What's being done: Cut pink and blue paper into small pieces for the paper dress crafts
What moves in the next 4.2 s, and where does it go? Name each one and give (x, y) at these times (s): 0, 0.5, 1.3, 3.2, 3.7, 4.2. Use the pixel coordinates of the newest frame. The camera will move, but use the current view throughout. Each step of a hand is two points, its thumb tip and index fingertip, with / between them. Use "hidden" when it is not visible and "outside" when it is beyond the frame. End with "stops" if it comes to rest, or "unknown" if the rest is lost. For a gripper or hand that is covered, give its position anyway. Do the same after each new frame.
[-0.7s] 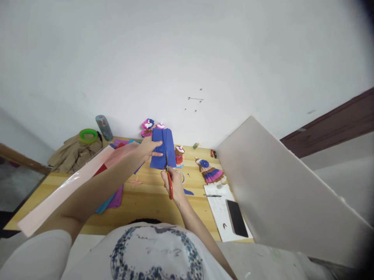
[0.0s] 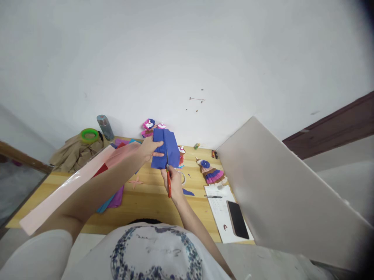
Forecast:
scissors with red and yellow handles: (168, 176) (169, 174) (169, 171) (172, 168) stops
left hand: (165, 143)/(165, 138) (167, 143)/(165, 137) (167, 144)/(166, 140) (170, 148)/(169, 145) stops

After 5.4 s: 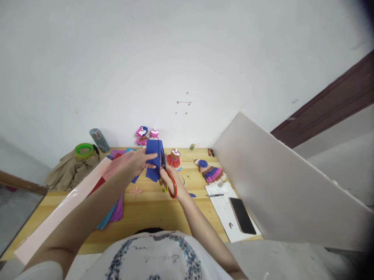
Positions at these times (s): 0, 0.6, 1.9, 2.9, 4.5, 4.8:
scissors with red and yellow handles: (166, 173) hidden (192, 161) (202, 162) (167, 175) (159, 193)
blue crepe paper sheet: (154, 159) (151, 157) (151, 158) (151, 158) (142, 161) (136, 172)
left hand: (160, 155)/(159, 155) (157, 153)/(157, 153) (158, 156)/(158, 157) (158, 156)/(159, 156) (146, 157)/(146, 154) (138, 165)/(138, 164)
right hand: (159, 169)/(161, 174) (167, 171)/(162, 180) (158, 162)/(159, 172) (162, 163)/(158, 171) (157, 173)/(159, 178) unknown

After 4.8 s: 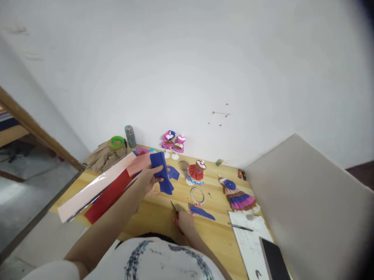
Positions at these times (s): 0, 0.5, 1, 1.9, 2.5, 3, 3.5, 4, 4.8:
scissors with red and yellow handles: (184, 199) (174, 215) (161, 210) stops
blue crepe paper sheet: (161, 172) (161, 178) (161, 178) (163, 181) (163, 178) (162, 187) (163, 188) (167, 185) (169, 191)
left hand: (165, 166)/(164, 165) (167, 176)/(166, 175) (165, 176)/(164, 176) (169, 181)/(167, 182) (164, 178)/(159, 187) (164, 176)/(164, 183) (164, 174)/(167, 172) (166, 174)/(168, 168) (167, 174)/(170, 172)

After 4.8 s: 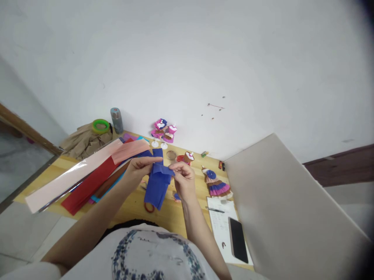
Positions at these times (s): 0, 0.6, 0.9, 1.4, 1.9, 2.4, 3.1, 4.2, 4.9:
blue crepe paper sheet: (159, 184) (159, 182) (156, 182) (156, 180) (158, 181) (159, 182) (159, 179) (159, 180) (160, 174)
left hand: (158, 167)/(161, 164) (159, 159)/(161, 168) (164, 164)/(155, 175) (164, 167)/(159, 176) (166, 167)/(160, 176) (165, 164)/(159, 174) (162, 162)/(160, 171) (161, 164)/(159, 172) (160, 164)/(156, 171)
right hand: (171, 171)/(170, 170) (172, 172)/(170, 173) (170, 172)/(165, 175) (169, 166)/(166, 175) (166, 167)/(167, 174) (167, 166)/(170, 173) (168, 164)/(169, 171) (165, 165)/(166, 170) (163, 168)/(168, 176)

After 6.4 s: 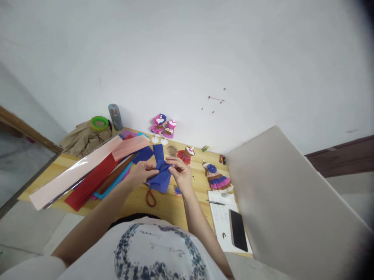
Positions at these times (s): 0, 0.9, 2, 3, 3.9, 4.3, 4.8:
blue crepe paper sheet: (160, 176) (163, 168) (163, 163) (164, 156) (163, 155) stops
left hand: (162, 173)/(159, 174) (158, 171)/(158, 166) (160, 164)/(154, 167) (161, 162)/(158, 165) (161, 163)/(154, 156) (166, 173)/(153, 147) (163, 167)/(156, 149)
right hand: (167, 165)/(166, 164) (170, 159)/(171, 163) (167, 162)/(169, 164) (169, 162)/(172, 163) (169, 164)/(174, 161) (169, 167)/(173, 162) (167, 168)/(171, 162)

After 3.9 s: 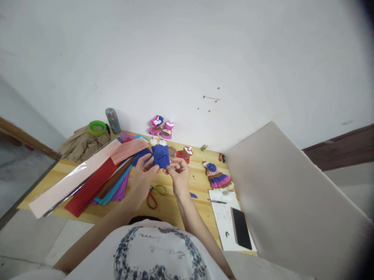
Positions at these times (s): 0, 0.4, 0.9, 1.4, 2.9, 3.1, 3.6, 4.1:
blue crepe paper sheet: (161, 156) (159, 156) (159, 155) (155, 157) (158, 164) stops
left hand: (159, 165)/(152, 158) (164, 174)/(150, 149) (161, 168)/(153, 151) (163, 172)/(159, 161) (155, 167)/(155, 167) (155, 167)/(154, 167) (155, 168)/(154, 167) (152, 167)/(151, 166)
right hand: (167, 166)/(172, 162) (167, 169)/(171, 163) (166, 170)/(170, 163) (162, 170)/(163, 162) (162, 166)/(166, 168) stops

